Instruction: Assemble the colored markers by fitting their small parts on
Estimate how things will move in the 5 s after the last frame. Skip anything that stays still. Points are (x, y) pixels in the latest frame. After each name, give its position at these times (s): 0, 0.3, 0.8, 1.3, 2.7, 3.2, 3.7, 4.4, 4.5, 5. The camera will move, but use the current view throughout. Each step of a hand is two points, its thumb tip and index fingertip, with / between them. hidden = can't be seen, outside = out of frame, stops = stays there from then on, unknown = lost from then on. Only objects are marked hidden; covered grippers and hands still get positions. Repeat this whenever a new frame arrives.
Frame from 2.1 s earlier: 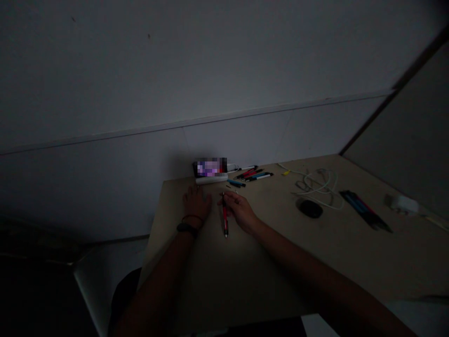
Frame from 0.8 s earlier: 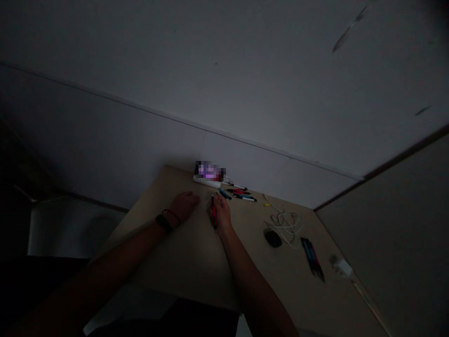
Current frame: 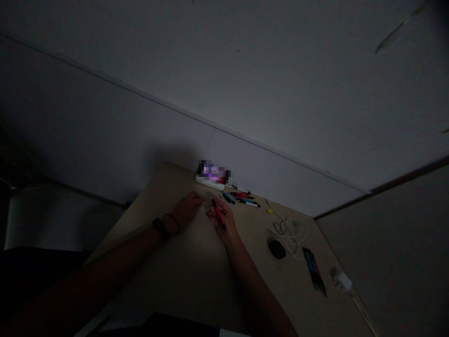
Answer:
red marker with black grip: (219, 214) (230, 207) (232, 206) (231, 210) (229, 210) (226, 209) (223, 208) (219, 204) stops
left hand: (201, 204)/(208, 202) (203, 202)/(207, 205) (207, 207)/(207, 212) (207, 206)/(210, 205) (210, 214)/(206, 212) (210, 214)/(207, 212) (210, 213)/(212, 208) (207, 206)/(207, 205) stops
right hand: (211, 209)/(214, 201) (217, 203)/(216, 205) (220, 202)/(220, 204) (221, 203)/(217, 205) (220, 203)/(218, 212) (218, 203)/(214, 209) unknown

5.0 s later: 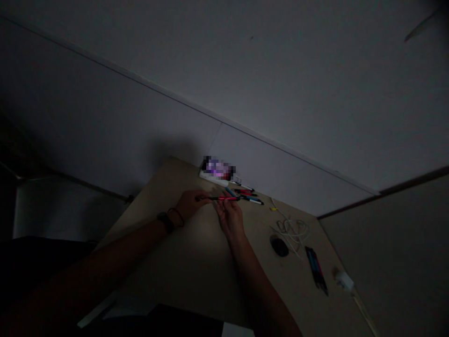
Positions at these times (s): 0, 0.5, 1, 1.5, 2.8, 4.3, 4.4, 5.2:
left hand: (211, 201)/(210, 201) (211, 201)/(210, 201) (212, 204)/(210, 205) (214, 209)/(212, 211) (212, 209)/(209, 211) (213, 209)/(213, 211) (213, 207)/(213, 209) (212, 206)/(210, 208)
right hand: (225, 199)/(227, 197) (223, 199)/(224, 196) (223, 201)/(225, 197) (227, 198)/(229, 203) (223, 200)/(226, 202) (220, 199)/(220, 203) stops

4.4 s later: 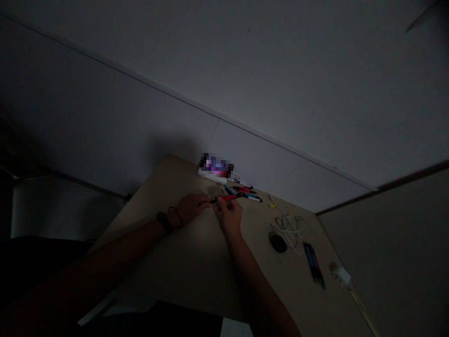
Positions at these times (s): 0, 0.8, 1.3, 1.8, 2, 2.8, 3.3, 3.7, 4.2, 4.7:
red marker with black grip: (227, 198) (226, 198) (226, 197) (227, 198) (243, 199) (251, 193) (255, 195) stops
left hand: (211, 205)/(211, 207) (211, 204)/(209, 205) (212, 205)/(210, 206) (211, 207)/(210, 208) (211, 206)/(210, 207) (207, 201)/(210, 205) (206, 204)/(207, 207) (207, 218)/(212, 212) (194, 253)/(211, 227) (193, 251)/(211, 226)
right hand: (218, 197)/(218, 199) (219, 197)/(219, 200) (231, 195)/(243, 188) (230, 194)/(245, 189) (247, 192)/(257, 193) (247, 200)/(255, 190) (238, 216)/(238, 208) (224, 226)/(230, 214) (188, 255)/(204, 225) (189, 251)/(205, 223)

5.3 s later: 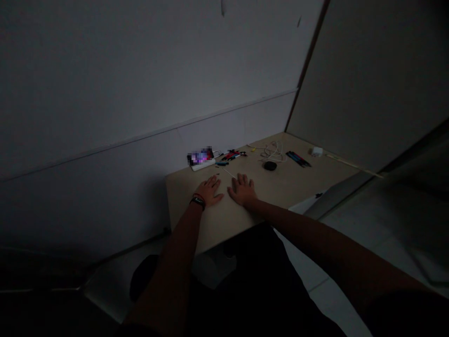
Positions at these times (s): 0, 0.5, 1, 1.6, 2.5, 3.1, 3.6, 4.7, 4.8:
left hand: (223, 196)/(221, 182) (222, 191)/(220, 179) (222, 185)/(221, 175) (217, 186)/(219, 181) (220, 192)/(219, 188) (219, 192)/(220, 190) (226, 190)/(221, 183) (217, 187)/(218, 186) (217, 187)/(219, 187)
right hand: (229, 189)/(233, 179) (229, 186)/(232, 178) (233, 171)/(231, 170) (234, 172)/(231, 171) (234, 171)/(231, 172) (233, 171)/(231, 172) (230, 173)/(231, 174) stops

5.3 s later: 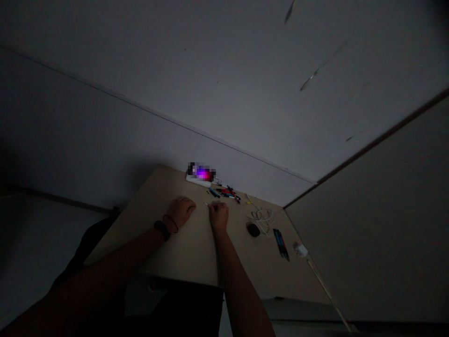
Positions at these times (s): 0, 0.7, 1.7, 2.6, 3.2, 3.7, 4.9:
thin white ink refill: (209, 205) (208, 206) (200, 207) (194, 210) (193, 214) (198, 209) (198, 209)
small marker tip cone: hidden (195, 199) (195, 204) (195, 205) hidden hidden (201, 191)
left hand: (195, 208)/(196, 210) (194, 202)/(197, 201) (196, 204)/(196, 200) (196, 204)/(197, 202) (193, 211)/(195, 210) (196, 211)/(198, 211) (200, 193)/(201, 192)
right hand: (211, 206)/(211, 207) (207, 206)/(208, 208) (203, 210)/(202, 209) (207, 213)/(210, 213) (200, 212)/(201, 213) (215, 201)/(213, 203) (205, 193)/(203, 196)

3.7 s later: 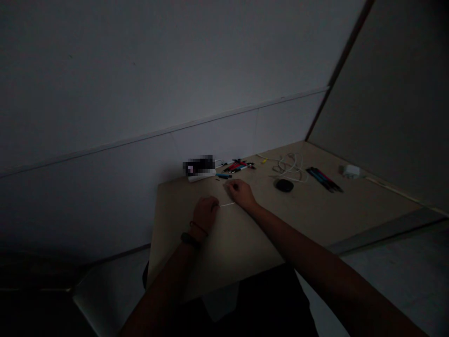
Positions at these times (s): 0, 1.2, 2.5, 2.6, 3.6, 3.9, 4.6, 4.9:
left hand: (216, 207)/(218, 206) (209, 188)/(210, 187) (208, 188)/(209, 187) (208, 188)/(209, 188) (207, 187)/(207, 188) stops
right hand: (228, 186)/(228, 189) (214, 185)/(215, 188) (220, 181)/(220, 178) (220, 182)/(219, 179) (217, 182)/(212, 179) (215, 177)/(214, 177) stops

